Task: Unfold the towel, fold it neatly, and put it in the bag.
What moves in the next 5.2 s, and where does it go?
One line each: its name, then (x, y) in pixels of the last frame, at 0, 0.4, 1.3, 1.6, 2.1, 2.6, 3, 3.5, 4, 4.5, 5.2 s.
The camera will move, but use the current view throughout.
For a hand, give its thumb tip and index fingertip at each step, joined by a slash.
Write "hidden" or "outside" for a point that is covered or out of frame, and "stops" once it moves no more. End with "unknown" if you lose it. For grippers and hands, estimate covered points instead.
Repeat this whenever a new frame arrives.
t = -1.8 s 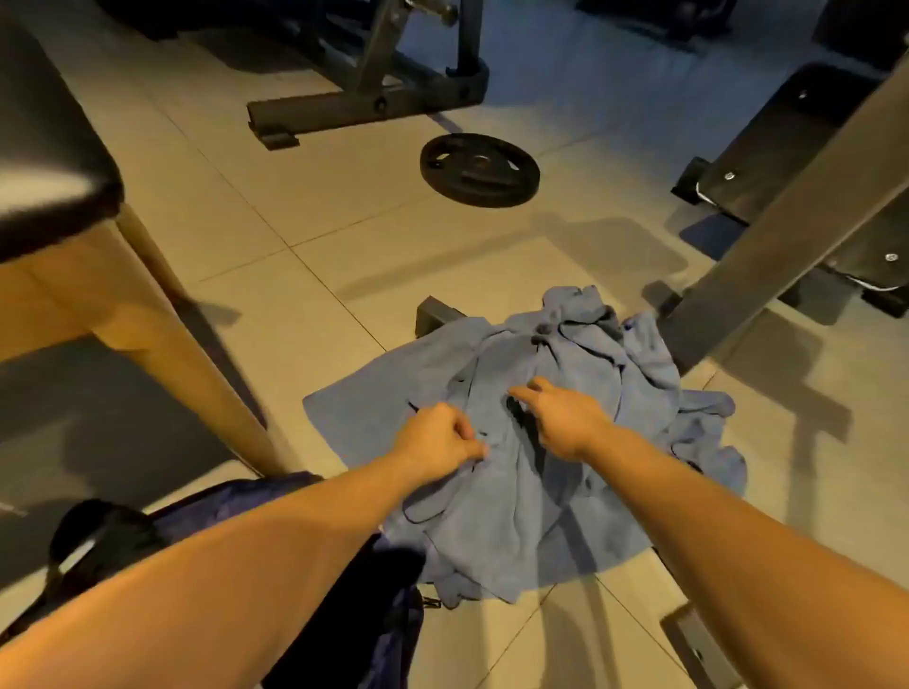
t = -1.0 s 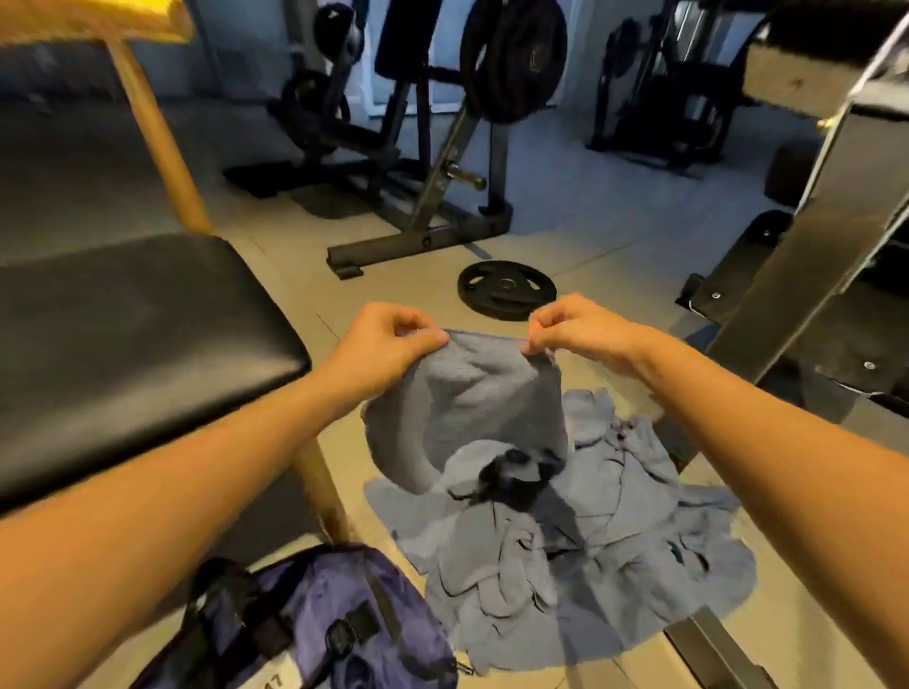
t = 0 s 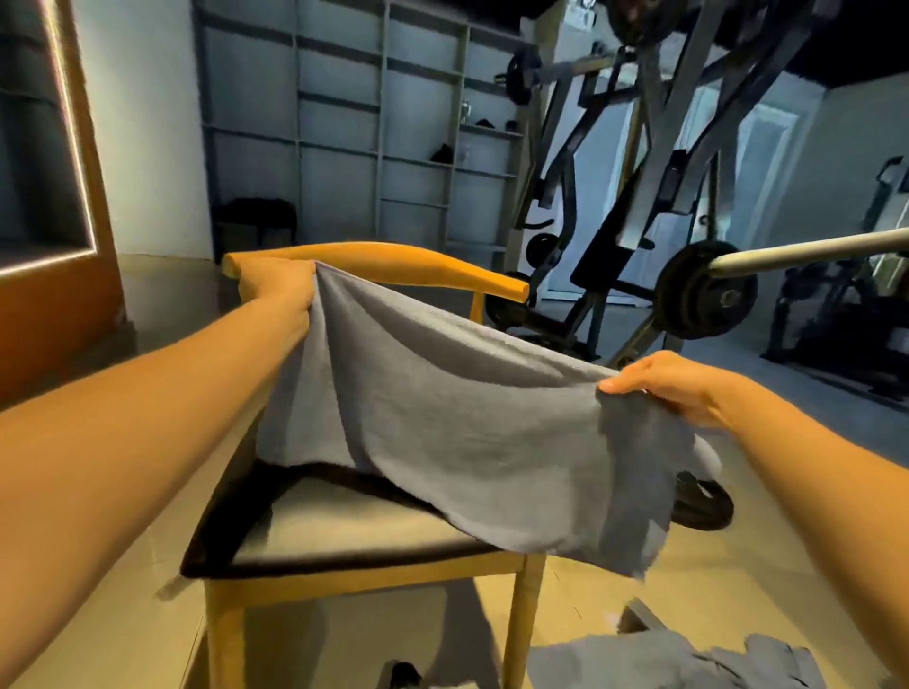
grey-blue yoga fitness towel: (483, 433) (444, 410) (451, 464) (453, 466) (451, 483) (463, 469) (471, 464) (476, 432) (481, 457) (480, 416) (450, 375)
right hand: (596, 394)/(613, 409) (526, 316)/(529, 321) (471, 440)/(466, 401) (454, 420)/(463, 420) (447, 433)/(444, 411) (468, 410)/(472, 417) (483, 397)/(480, 403) (524, 345)/(516, 349) (567, 407)/(560, 399) (572, 353)/(565, 350) (547, 233)/(539, 232)

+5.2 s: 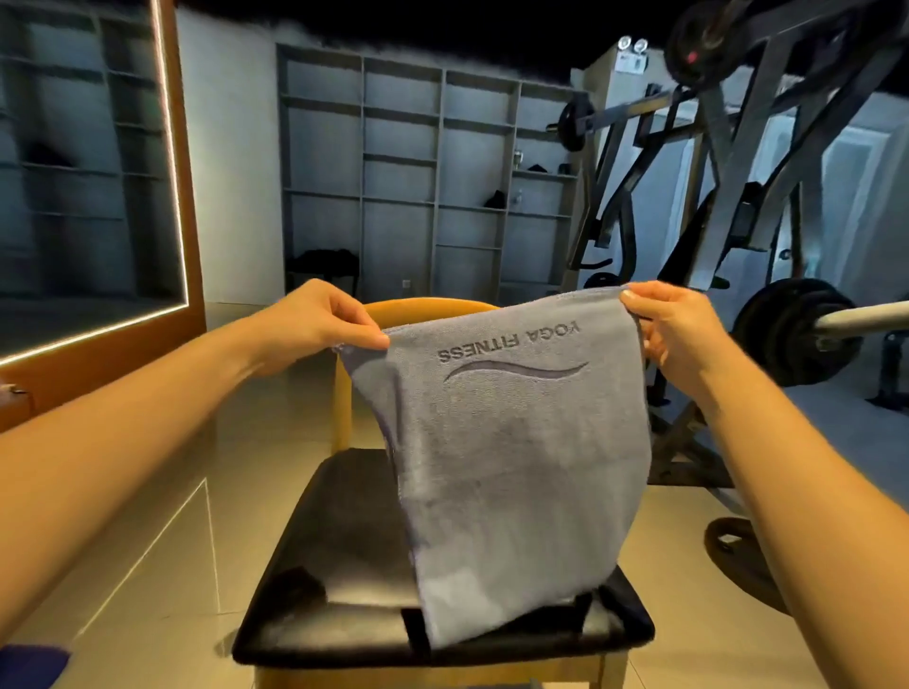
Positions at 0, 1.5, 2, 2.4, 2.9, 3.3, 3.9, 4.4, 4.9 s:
grey-blue yoga fitness towel: (514, 455) (459, 592) (484, 600) (480, 606) (457, 601) (451, 574) (451, 506) (455, 540) (453, 546)
left hand: (392, 340)/(385, 347) (434, 541)/(436, 548) (495, 497)/(490, 508) (498, 500)/(495, 516) (390, 486)/(388, 485) (388, 467)/(378, 464) (375, 413)/(372, 414) (349, 542)/(354, 540) (355, 518)/(363, 519)
right hand: (618, 297)/(609, 295) (565, 544)/(568, 554) (557, 534)/(565, 540) (499, 481)/(501, 483) (561, 485)/(559, 491) (543, 476)/(543, 479) (532, 421)/(534, 420) (558, 539)/(558, 539) (556, 531)/(549, 539)

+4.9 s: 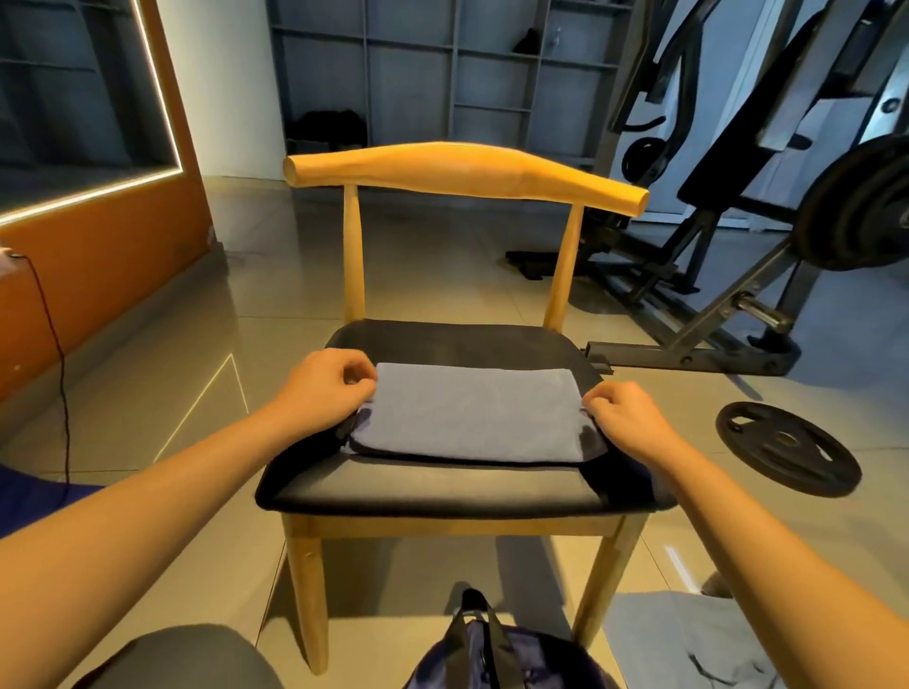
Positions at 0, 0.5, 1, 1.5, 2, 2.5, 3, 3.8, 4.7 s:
grey-blue yoga fitness towel: (476, 413) (476, 407) (456, 414) (464, 397) (460, 403) (460, 398) (468, 408) (477, 404) (481, 391)
left hand: (371, 384)/(380, 384) (402, 369)/(386, 364) (395, 426)/(368, 415) (398, 434)/(408, 424) (412, 420)/(405, 423) (401, 420)/(401, 426) (418, 415)/(410, 418) (447, 411)/(440, 402) (463, 390)/(463, 378)
right hand: (586, 403)/(578, 411) (557, 378)/(566, 377) (463, 375)/(467, 376) (469, 484)/(465, 472) (498, 444)/(496, 443) (494, 446)/(501, 457) (499, 454)/(512, 459) (500, 443)/(512, 433) (517, 382)/(533, 410)

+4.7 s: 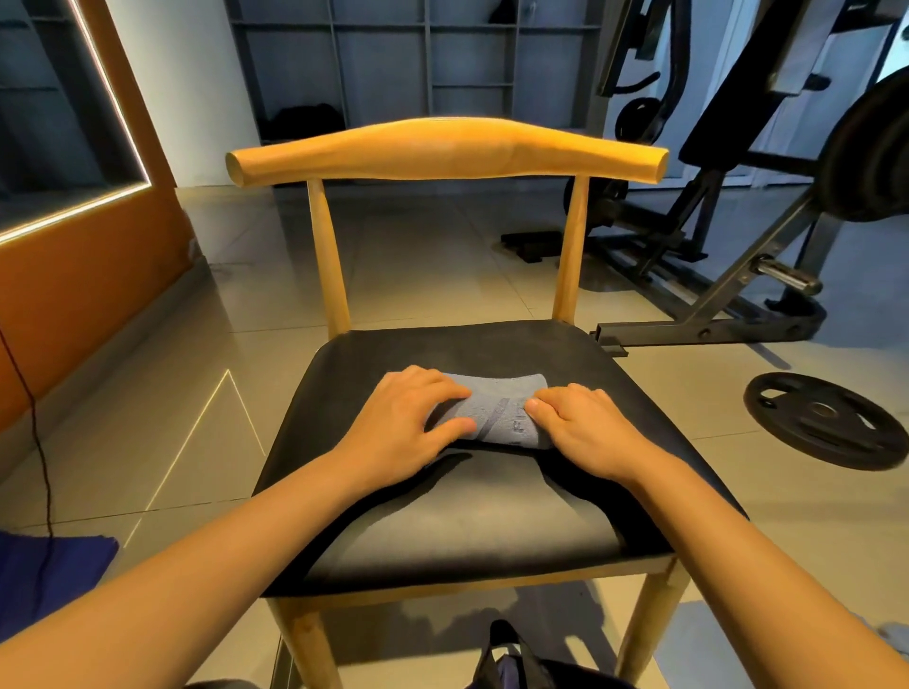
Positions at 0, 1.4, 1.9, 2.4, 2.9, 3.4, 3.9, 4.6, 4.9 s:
grey-blue yoga fitness towel: (490, 412) (486, 417) (607, 649) outside outside outside outside outside outside
navy duffel bag: (533, 671) (533, 671) (533, 671) (533, 671) outside outside outside outside outside
left hand: (468, 415)/(466, 398) (477, 413)/(451, 415) (547, 579)/(532, 547) outside outside outside outside outside outside
right hand: (532, 396)/(554, 428) (516, 401)/(506, 405) (614, 514)/(601, 507) outside outside outside outside outside outside

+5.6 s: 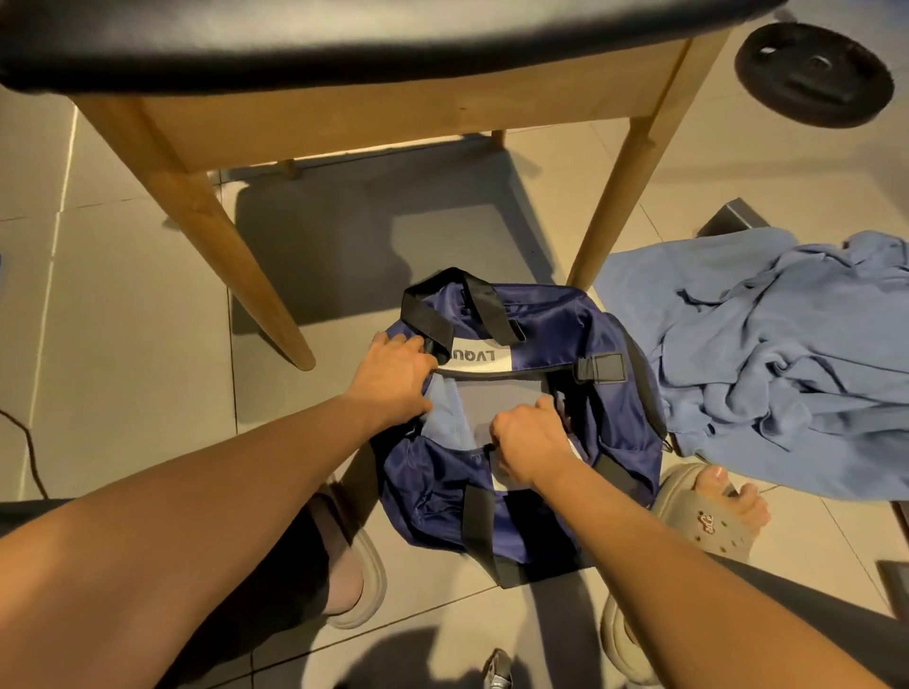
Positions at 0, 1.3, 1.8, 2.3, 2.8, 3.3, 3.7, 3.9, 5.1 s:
grey-blue yoga fitness towel: hidden hidden (761, 352) (765, 322) (836, 236) outside outside (853, 143) outside
navy duffel bag: (518, 423) (504, 448) (511, 372) stops
left hand: (434, 401)/(432, 365) (490, 333)/(475, 328) (716, 348)/(696, 327) (736, 287)/(726, 282) (839, 150)/(838, 157) outside (798, 120)/(805, 136) (780, 3)/(780, 9) outside
right hand: (507, 450)/(502, 436) (528, 388)/(526, 396) (817, 347)/(830, 328) (847, 293)/(833, 284) outside outside outside outside outside

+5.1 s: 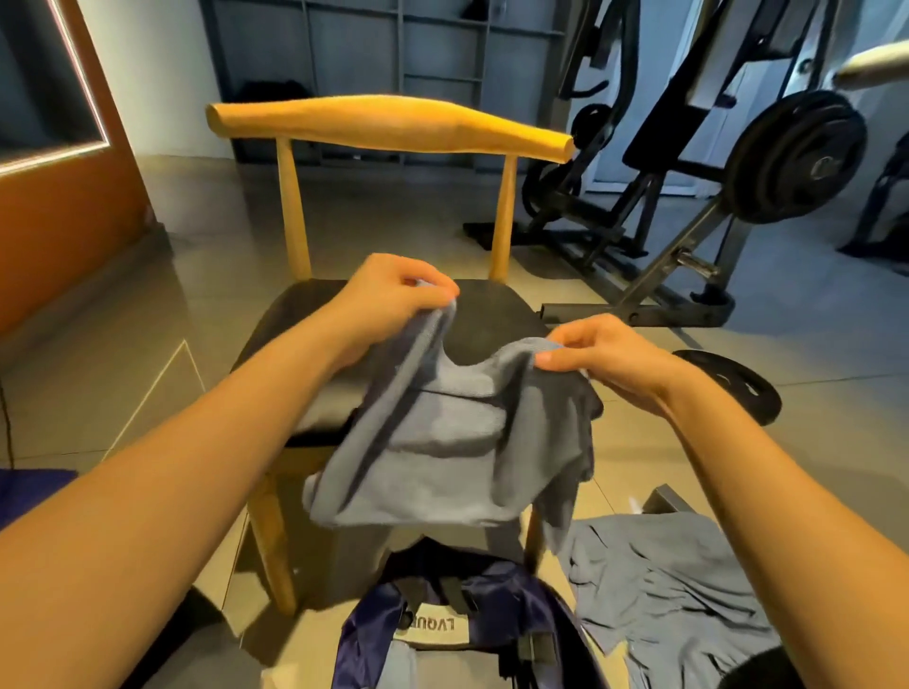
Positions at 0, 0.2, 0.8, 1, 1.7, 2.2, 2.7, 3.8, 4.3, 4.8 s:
grey-blue yoga fitness towel: (462, 433) (504, 432) (470, 389) (470, 396) (494, 397) (491, 395) (488, 395) (540, 377) (544, 369) (535, 370)
left hand: (447, 301)/(457, 294) (503, 342)/(515, 341) (394, 274)/(396, 270) (393, 263)/(399, 261) (477, 264)/(491, 257) (487, 276)/(504, 258) (503, 272)/(496, 240) (540, 385)/(515, 375) (548, 377)/(521, 384) (460, 377)/(452, 389)
right hand: (536, 361)/(541, 370) (506, 344)/(504, 342) (569, 354)/(572, 372) (583, 339)/(585, 360) (501, 267)/(509, 285) (488, 275)/(506, 288) (502, 272)/(494, 260) (587, 227)/(578, 236) (578, 217)/(565, 226) (624, 211)/(614, 215)

